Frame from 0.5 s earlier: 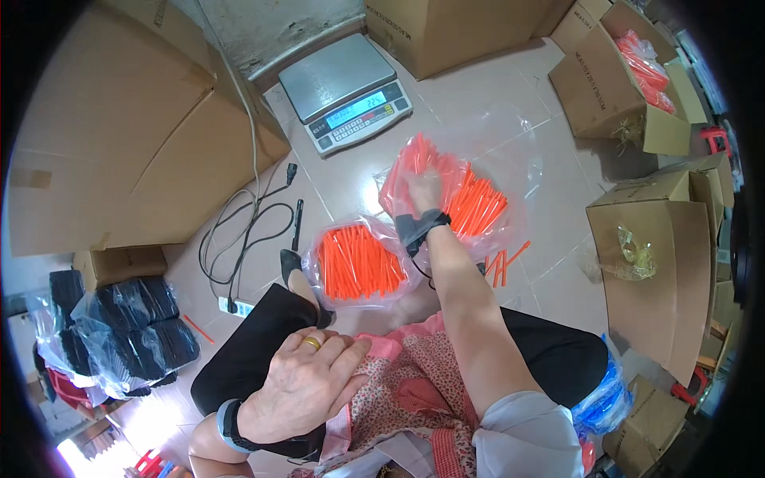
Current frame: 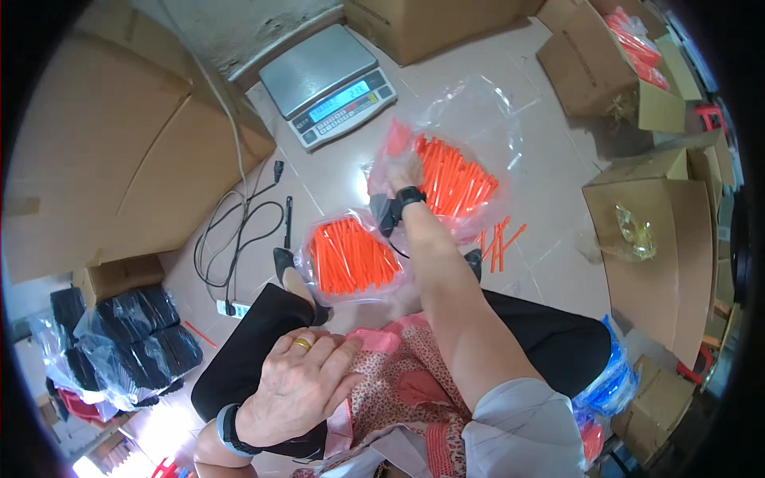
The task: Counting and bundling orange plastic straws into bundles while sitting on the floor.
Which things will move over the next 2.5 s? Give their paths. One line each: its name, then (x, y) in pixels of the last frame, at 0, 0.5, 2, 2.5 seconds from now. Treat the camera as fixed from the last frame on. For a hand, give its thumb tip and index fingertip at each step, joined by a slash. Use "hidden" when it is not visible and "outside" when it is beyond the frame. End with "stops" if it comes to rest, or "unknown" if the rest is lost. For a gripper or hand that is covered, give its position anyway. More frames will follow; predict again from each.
bunch of orange straws: hidden hidden (346, 273) (334, 286)
large clear plastic bag of orange straws: (445, 173) (445, 171) (493, 210) (493, 210)
left hand: (357, 379)/(354, 344) (357, 373)/(358, 339) (360, 339)/(322, 248) (350, 327)/(345, 325)
right hand: (381, 157)/(400, 157) (398, 154)/(407, 150) (328, 302)/(318, 293) (323, 316)/(326, 276)

